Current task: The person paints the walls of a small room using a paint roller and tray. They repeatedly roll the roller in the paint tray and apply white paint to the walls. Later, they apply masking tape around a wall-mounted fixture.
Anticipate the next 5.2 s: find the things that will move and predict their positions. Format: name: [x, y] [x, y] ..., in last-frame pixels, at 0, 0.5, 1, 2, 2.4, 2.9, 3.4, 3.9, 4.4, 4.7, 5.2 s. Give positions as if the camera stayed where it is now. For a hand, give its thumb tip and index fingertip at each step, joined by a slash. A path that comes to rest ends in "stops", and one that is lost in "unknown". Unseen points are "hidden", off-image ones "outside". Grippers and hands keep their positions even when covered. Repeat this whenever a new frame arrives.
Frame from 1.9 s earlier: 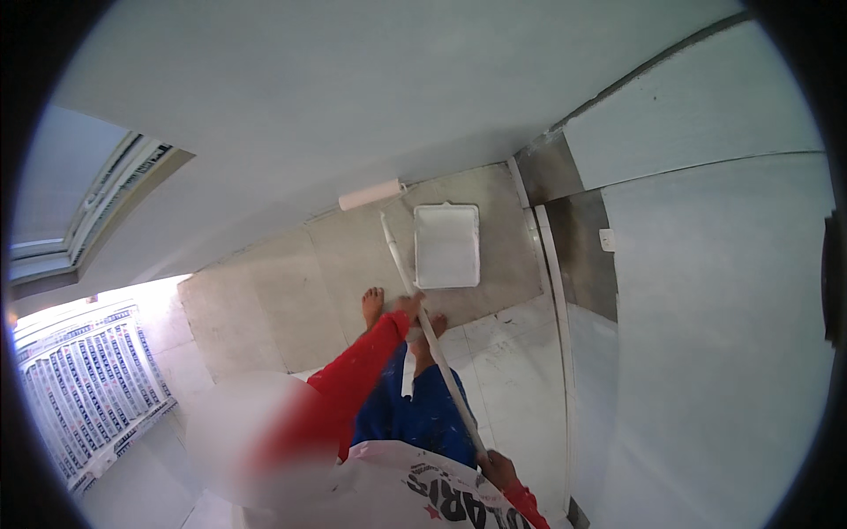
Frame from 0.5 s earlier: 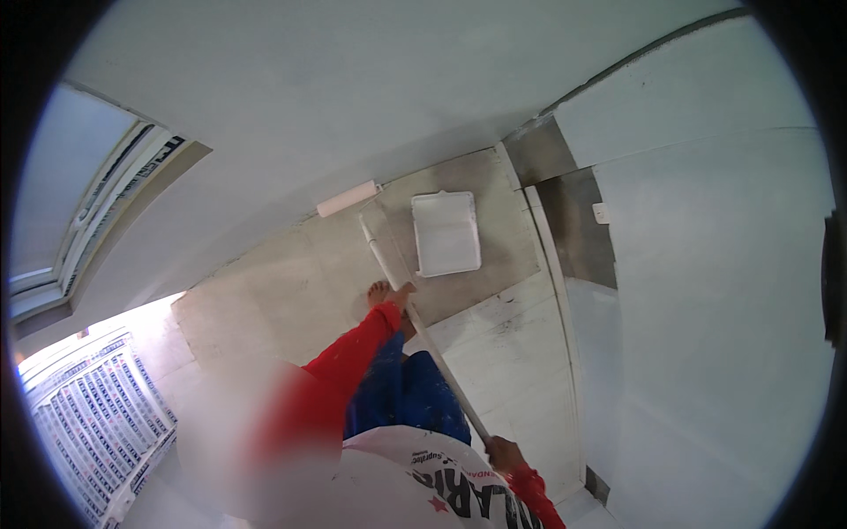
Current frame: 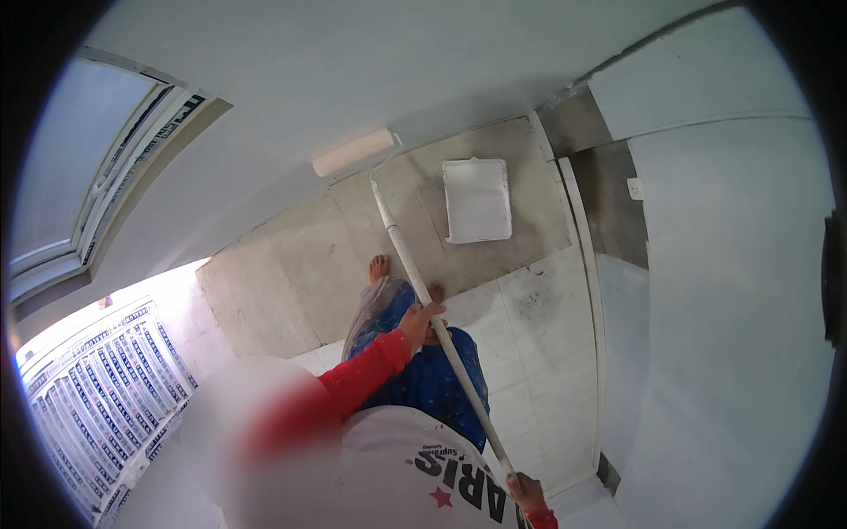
paint roller on extension pole: [429, 307] [412, 298] [392, 308] [369, 342] [372, 316] [352, 340] [360, 336] [350, 341] [330, 372] [352, 426] [412, 460]
left hand: [440, 307]/[438, 314] [416, 264]/[411, 269] [409, 319]/[411, 324] [375, 336]/[380, 343] [365, 277]/[361, 280] [357, 336]/[366, 343] [354, 271]/[358, 277] [348, 272]/[351, 271] [319, 300]/[325, 312] [328, 352]/[335, 358] [416, 416]/[412, 410]
right hand: [509, 477]/[513, 485] [467, 425]/[473, 436] [475, 491]/[482, 493] [452, 505]/[464, 513] [413, 436]/[425, 446] [440, 527]/outside [383, 449]/[404, 457] [362, 448]/[381, 456] [364, 481]/[381, 484] [401, 515]/[414, 513] outside

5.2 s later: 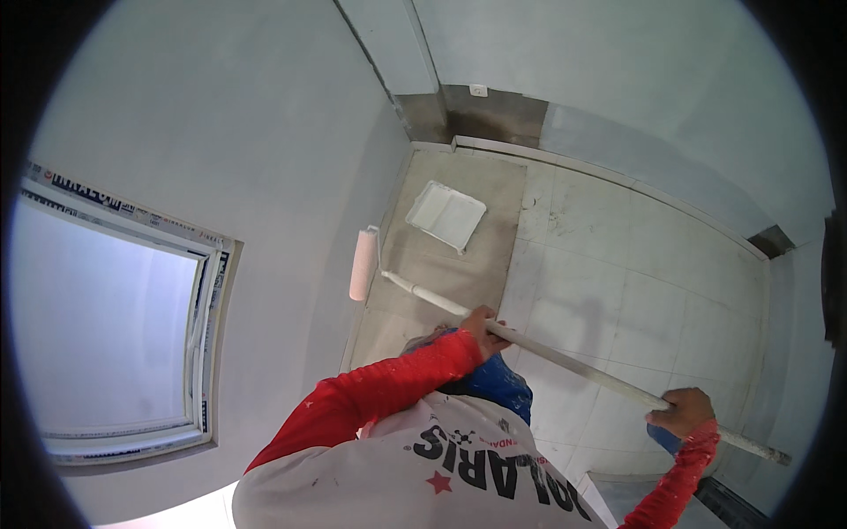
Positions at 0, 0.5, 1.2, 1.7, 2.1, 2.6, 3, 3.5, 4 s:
paint roller on extension pole: [529, 344] [498, 272] [499, 218] [491, 190] [484, 194] [484, 197] [482, 196] [494, 198] [481, 199]
left hand: [494, 310]/[498, 318] [516, 293]/[517, 298] [364, 349]/[370, 358] [420, 312]/[420, 317] [465, 367]/[468, 375] [437, 349]/[438, 354] [445, 347]/[446, 355] [443, 335]/[445, 344] [403, 316]/[405, 322]
right hand: [651, 419]/[665, 413] [551, 349]/[557, 354] [561, 242]/[571, 250] [532, 199]/[541, 205] [520, 198]/[529, 201] [518, 205]/[526, 206] [516, 208]/[524, 208] [527, 212]/[537, 218] [513, 217]/[521, 220]

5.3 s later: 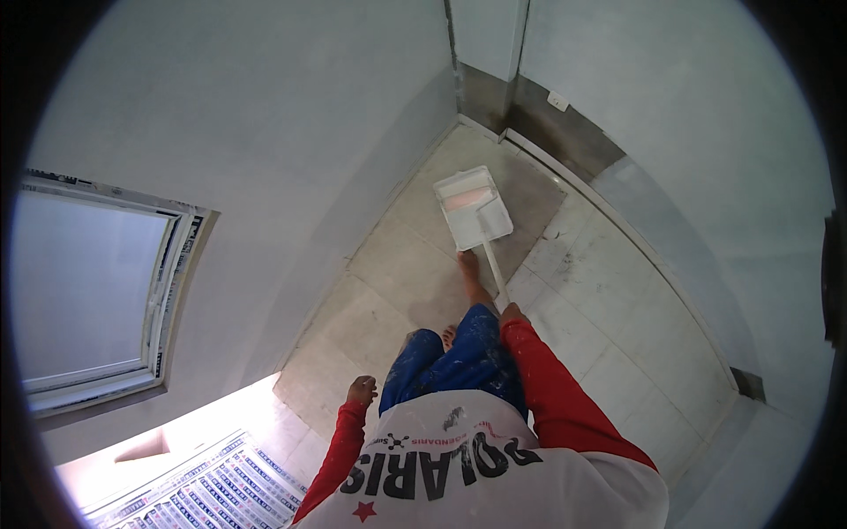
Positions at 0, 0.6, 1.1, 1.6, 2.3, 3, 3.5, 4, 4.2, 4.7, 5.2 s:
paint roller on extension pole: [495, 267] [514, 273] [530, 280] [534, 270] [522, 259] [523, 240] [529, 248] [516, 245] [505, 264] [504, 276] [511, 283]
left hand: [373, 378]/[373, 377] [387, 382]/[386, 381] [382, 383]/[384, 386] [338, 366]/[340, 364] [339, 379]/[336, 378] [365, 321]/[366, 322] [354, 326]/[355, 330] [366, 306]/[366, 307] [362, 342]/[362, 346] [353, 347]/[353, 349] [341, 337]/[341, 340]
right hand: [507, 308]/[511, 308] [540, 323]/[548, 325] [573, 338]/[582, 343] [578, 322]/[588, 328] [568, 314]/[578, 318] [568, 288]/[579, 294] [572, 302]/[584, 311] [563, 322]/[567, 324] [550, 333]/[557, 334] [528, 343]/[537, 344] [537, 349]/[544, 350]

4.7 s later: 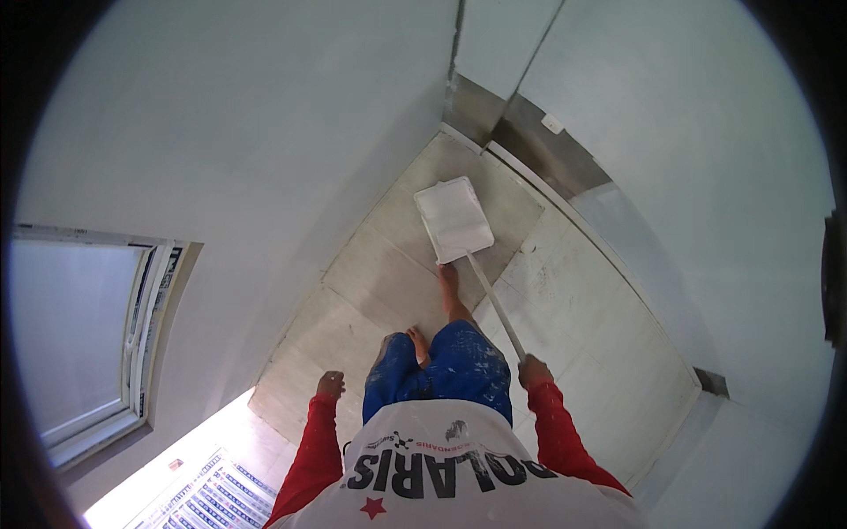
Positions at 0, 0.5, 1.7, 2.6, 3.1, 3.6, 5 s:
paint roller on extension pole: [494, 300] [501, 307] [512, 279] [506, 260] [506, 259] [531, 286] [534, 298]
left hand: [342, 372]/[341, 372] [329, 363]/[328, 364] [344, 327]/[341, 331] [349, 294]/[348, 297] [340, 254]/[338, 258] [382, 230]/[376, 234] [537, 261]/[532, 264]
right hand: [519, 363]/[526, 364] [528, 369]/[534, 369] [555, 341]/[556, 349] [533, 319]/[540, 330] [518, 335]/[514, 354] [514, 343]/[507, 360] [531, 435]/[539, 442]

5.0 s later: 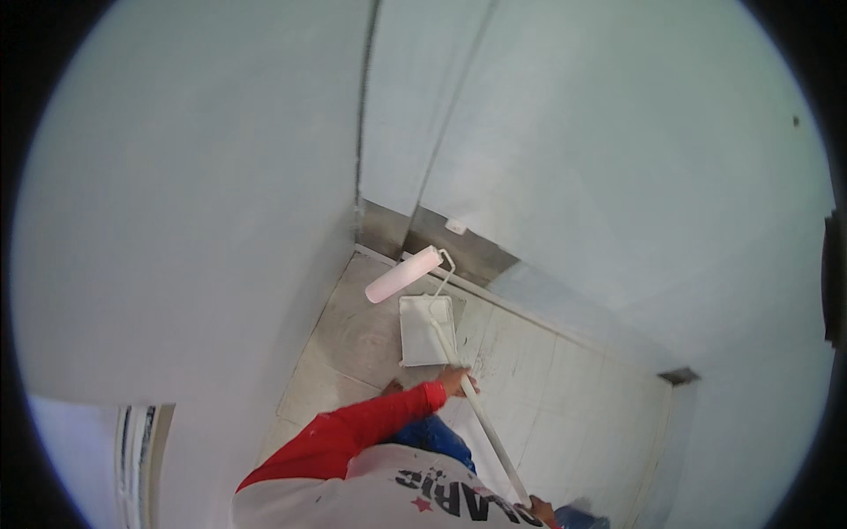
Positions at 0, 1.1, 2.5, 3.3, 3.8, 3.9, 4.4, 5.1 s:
paint roller on extension pole: [470, 393] [470, 271] [313, 370] [314, 341] [310, 343] [308, 345] [288, 356] [291, 356]
left hand: [463, 362]/[460, 365] [402, 457]/[385, 428] [272, 502]/[265, 512] [239, 517]/[229, 521] [231, 520]/[219, 522] [229, 523]/[217, 525] outside outside
right hand: [511, 500]/[522, 502] [398, 393]/[403, 396] [316, 363]/[313, 369] [326, 309]/[322, 314] [323, 304]/[323, 314] [322, 303]/[322, 313] [308, 305]/[307, 313] [308, 310]/[308, 317]

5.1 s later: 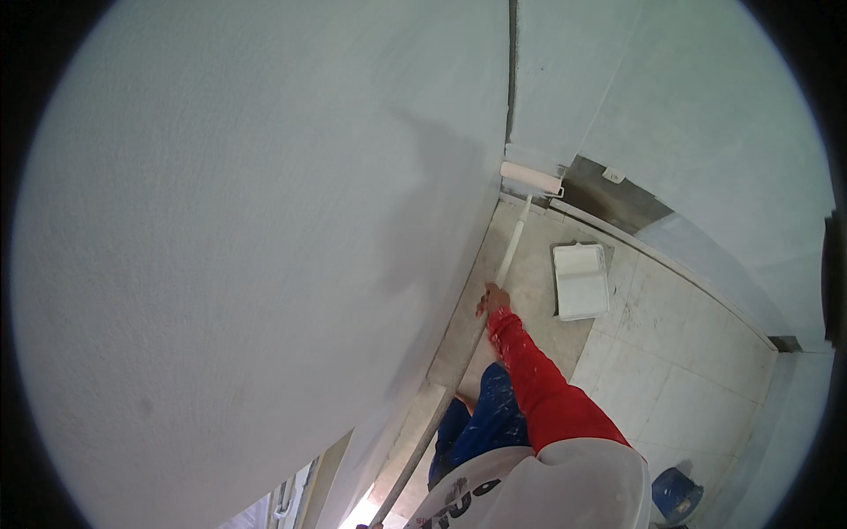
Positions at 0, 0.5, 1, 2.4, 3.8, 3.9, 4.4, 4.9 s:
paint roller on extension pole: [476, 337] [483, 337] [483, 328] [498, 306] [488, 329] [486, 328] [486, 334] [485, 336]
left hand: outside outside [391, 519]/[381, 522] [388, 491]/[377, 494] [414, 519]/[405, 517] [411, 514]/[403, 508] [402, 523]/[397, 517] outside
right hand: [487, 282]/[486, 289] [486, 291]/[486, 298] [491, 283]/[485, 286] [501, 270]/[500, 278] [495, 279]/[495, 287] [493, 276]/[493, 284] [492, 284]/[495, 292] [488, 298]/[488, 306]

